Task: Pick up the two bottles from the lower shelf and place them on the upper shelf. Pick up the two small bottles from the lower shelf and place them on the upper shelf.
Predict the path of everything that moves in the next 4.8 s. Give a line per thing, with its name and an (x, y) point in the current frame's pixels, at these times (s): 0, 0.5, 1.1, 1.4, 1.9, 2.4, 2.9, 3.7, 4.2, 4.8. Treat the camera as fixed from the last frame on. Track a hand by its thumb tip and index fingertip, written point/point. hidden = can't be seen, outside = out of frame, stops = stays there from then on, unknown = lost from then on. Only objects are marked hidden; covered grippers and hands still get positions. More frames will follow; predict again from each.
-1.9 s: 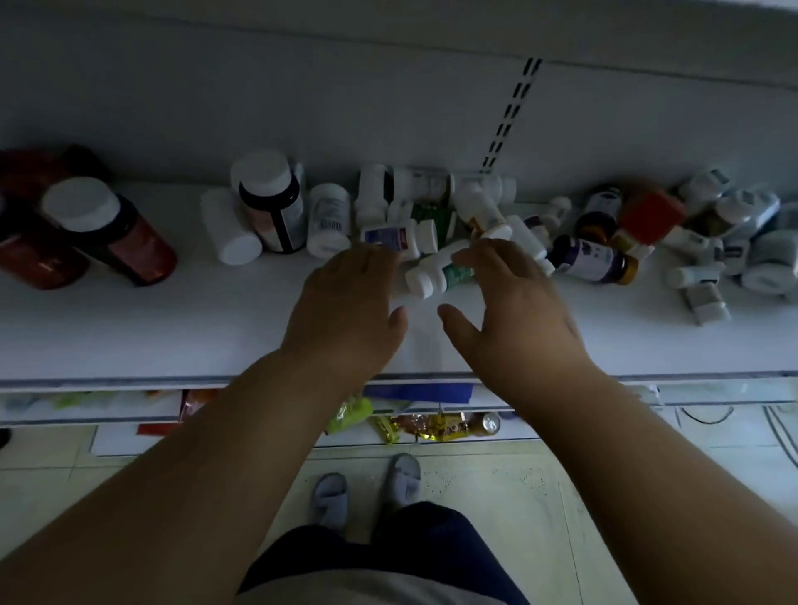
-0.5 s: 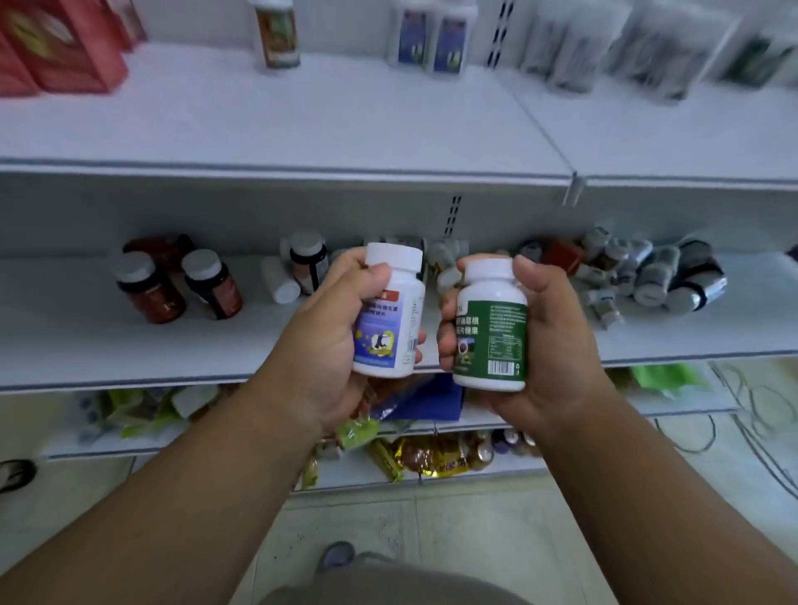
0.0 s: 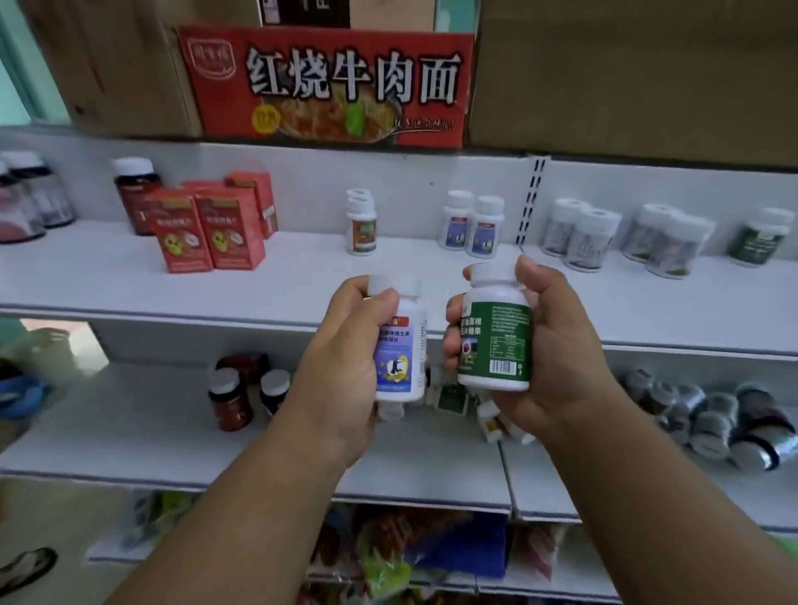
white bottle with blue label: (397, 341) (474, 251) (482, 243) stops
white bottle with green label: (495, 327) (537, 261) (538, 255) (599, 265) outside (795, 246) (794, 248) (788, 252) stops
small white bottle with maroon label: (648, 442) (648, 442) (648, 442) (648, 442) (648, 442) (648, 442) (648, 442) (648, 442) (648, 442) (664, 445)
small white bottle with yellow label: (663, 464) (663, 464) (663, 464) (663, 464) (663, 464) (663, 464) (663, 464) (663, 464) (663, 464) (729, 477)
left hand: (405, 303)/(410, 301) (490, 235)/(482, 208) (534, 258)/(507, 233) (633, 286)/(600, 247) outside outside outside (730, 505)/(698, 470) (661, 480)/(642, 451) (661, 450)/(656, 435)
right hand: (510, 262)/(464, 293) (539, 209)/(518, 222) (541, 223)/(540, 207) (619, 235)/(616, 216) outside outside outside (788, 468)/(776, 443) (660, 470)/(664, 449) (746, 454)/(731, 475)

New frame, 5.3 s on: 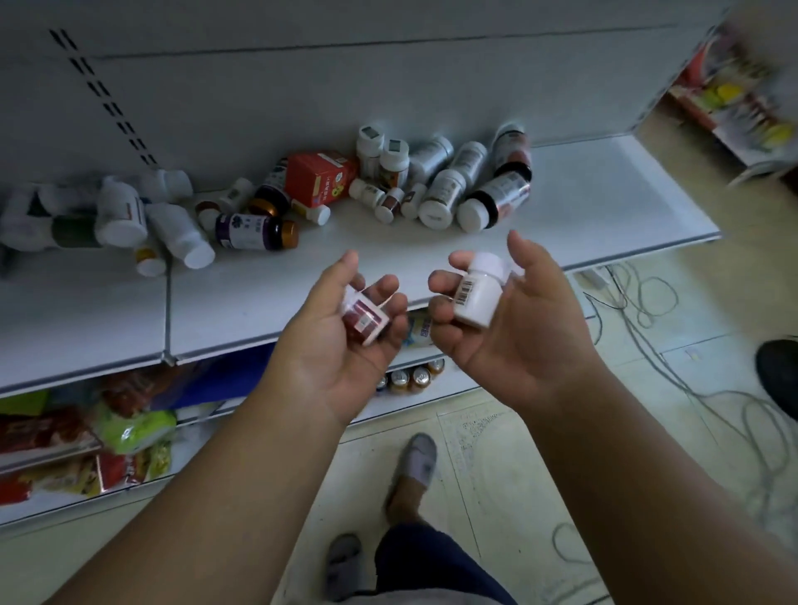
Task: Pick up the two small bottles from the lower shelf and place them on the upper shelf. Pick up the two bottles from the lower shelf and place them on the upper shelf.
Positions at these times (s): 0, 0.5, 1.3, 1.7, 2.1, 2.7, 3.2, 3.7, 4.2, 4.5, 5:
small white bottle with maroon label: (363, 316) outside outside outside outside outside stops
small white bottle with yellow label: (480, 289) outside outside outside outside outside stops
white jar with gold-trimmed label: (443, 198) (443, 198) (443, 198) (443, 198) (443, 198) (443, 198) (443, 198) (443, 198) (444, 200) (419, 236) (229, 362)
dark bottle with pink label: (495, 201) (495, 201) (495, 201) (495, 201) (495, 201) (495, 201) (495, 201) (495, 201) (502, 217) (512, 246) (406, 329)
left hand: (358, 251)/(368, 277) outside outside outside outside outside (512, 256)/(481, 221) (468, 245)/(448, 216) (465, 208)/(440, 188) (419, 241)/(422, 224) (178, 353)/(264, 322)
right hand: (501, 232)/(454, 261) outside outside outside outside outside (596, 168)/(589, 138) (511, 200)/(511, 167) (500, 232)/(506, 197) (518, 203)/(505, 208) (419, 231)/(341, 326)

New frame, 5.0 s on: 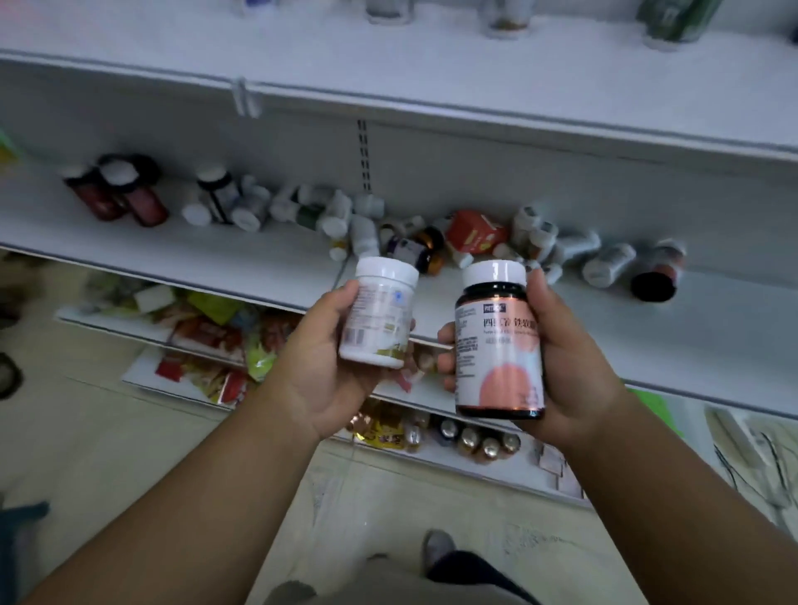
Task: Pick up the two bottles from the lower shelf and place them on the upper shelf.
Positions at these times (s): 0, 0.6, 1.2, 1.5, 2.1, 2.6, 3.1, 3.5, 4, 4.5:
white jar with gold-trimmed label: (379, 312) (313, 101) outside outside outside hidden hidden hidden hidden hidden
dark bottle with pink label: (497, 339) (514, 73) outside outside outside outside outside outside outside outside
left hand: (366, 288)/(409, 296) outside/(367, 19) outside outside outside outside outside outside outside outside
right hand: (532, 272)/(459, 309) outside outside outside outside outside outside outside outside outside

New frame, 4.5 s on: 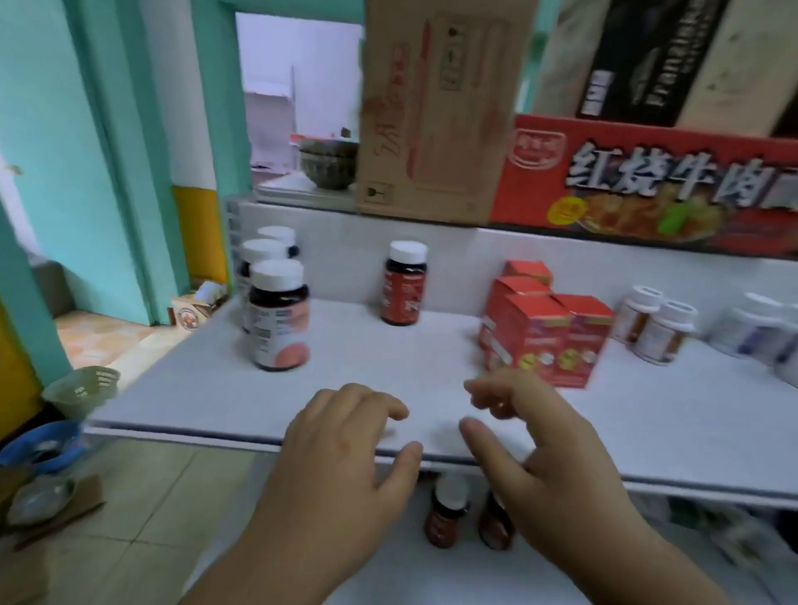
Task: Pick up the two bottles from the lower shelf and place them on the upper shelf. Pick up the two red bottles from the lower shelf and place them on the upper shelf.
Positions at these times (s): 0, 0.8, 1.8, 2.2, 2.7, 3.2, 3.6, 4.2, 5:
red Fe bottle with white cap: (452, 515) (452, 515) (464, 544) outside outside (563, 477) (409, 326) (400, 302) (400, 302)
red Fe bottle with white cap: (512, 514) (512, 514) (526, 554) outside outside (729, 494) (492, 353) (417, 330) (533, 414)
left hand: (417, 443)/(407, 420) outside/(631, 590) (483, 546)/(467, 499) (499, 587)/(500, 594) outside/(612, 554) (616, 441)/(568, 382) (438, 304)/(413, 253) (379, 389)/(387, 356) outside
right hand: (462, 431)/(460, 395) outside/(723, 571) (534, 529)/(540, 515) (569, 596)/outside outside/(686, 589) (751, 398)/(653, 383) (503, 310)/(495, 281) (416, 312)/(430, 283) outside

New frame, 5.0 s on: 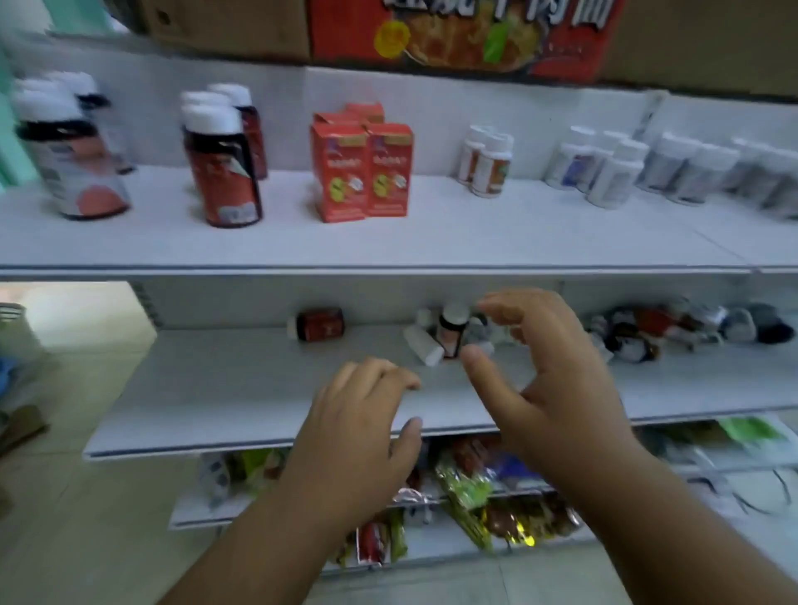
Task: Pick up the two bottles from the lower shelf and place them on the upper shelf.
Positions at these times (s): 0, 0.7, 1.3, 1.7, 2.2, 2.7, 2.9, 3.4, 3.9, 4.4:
white bottle with blue label: (423, 344) (423, 344) (423, 344) (437, 376) (434, 395) (534, 402) (623, 382) (732, 266) (670, 163) (640, 188)
white jar with grey label: (480, 343) (480, 343) (480, 343) (483, 352) (502, 389) (638, 408) (759, 388) outside (733, 188) (713, 180)
left hand: (421, 418)/(421, 390) (469, 386)/(466, 363) (445, 361)/(440, 339) (445, 380)/(429, 364) (430, 393)/(444, 392) (560, 396)/(544, 392) (666, 372)/(644, 363) (793, 227)/(749, 243) (705, 163)/(693, 141) (684, 166)/(665, 157)
right hand: (465, 351)/(472, 310) (530, 362)/(535, 337) (477, 361)/(478, 339) (472, 362)/(475, 345) (519, 394)/(490, 386) (682, 407)/(600, 392) outside/(713, 342) outside/(790, 237) (772, 155)/(746, 146) (749, 140)/(698, 162)

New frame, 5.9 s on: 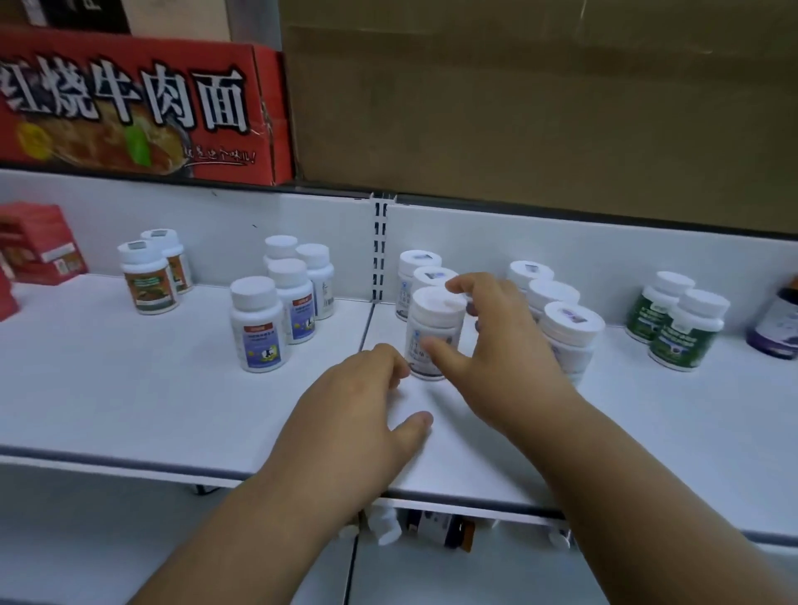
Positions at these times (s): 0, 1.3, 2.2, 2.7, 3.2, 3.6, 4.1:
white bottle with orange and green label: (345, 474) (345, 474) outside outside outside (46, 312) (95, 283)
white bottle with blue label: (379, 510) (379, 510) outside outside (43, 558) (48, 348) (133, 316)
left hand: (432, 402)/(411, 365) (352, 536)/(347, 493) outside/(250, 596) outside outside (17, 302)/(23, 269) (73, 287)/(60, 252)
right hand: (429, 338)/(444, 288) (376, 547)/(388, 506) (346, 596)/outside outside outside outside (75, 270)/(90, 261)

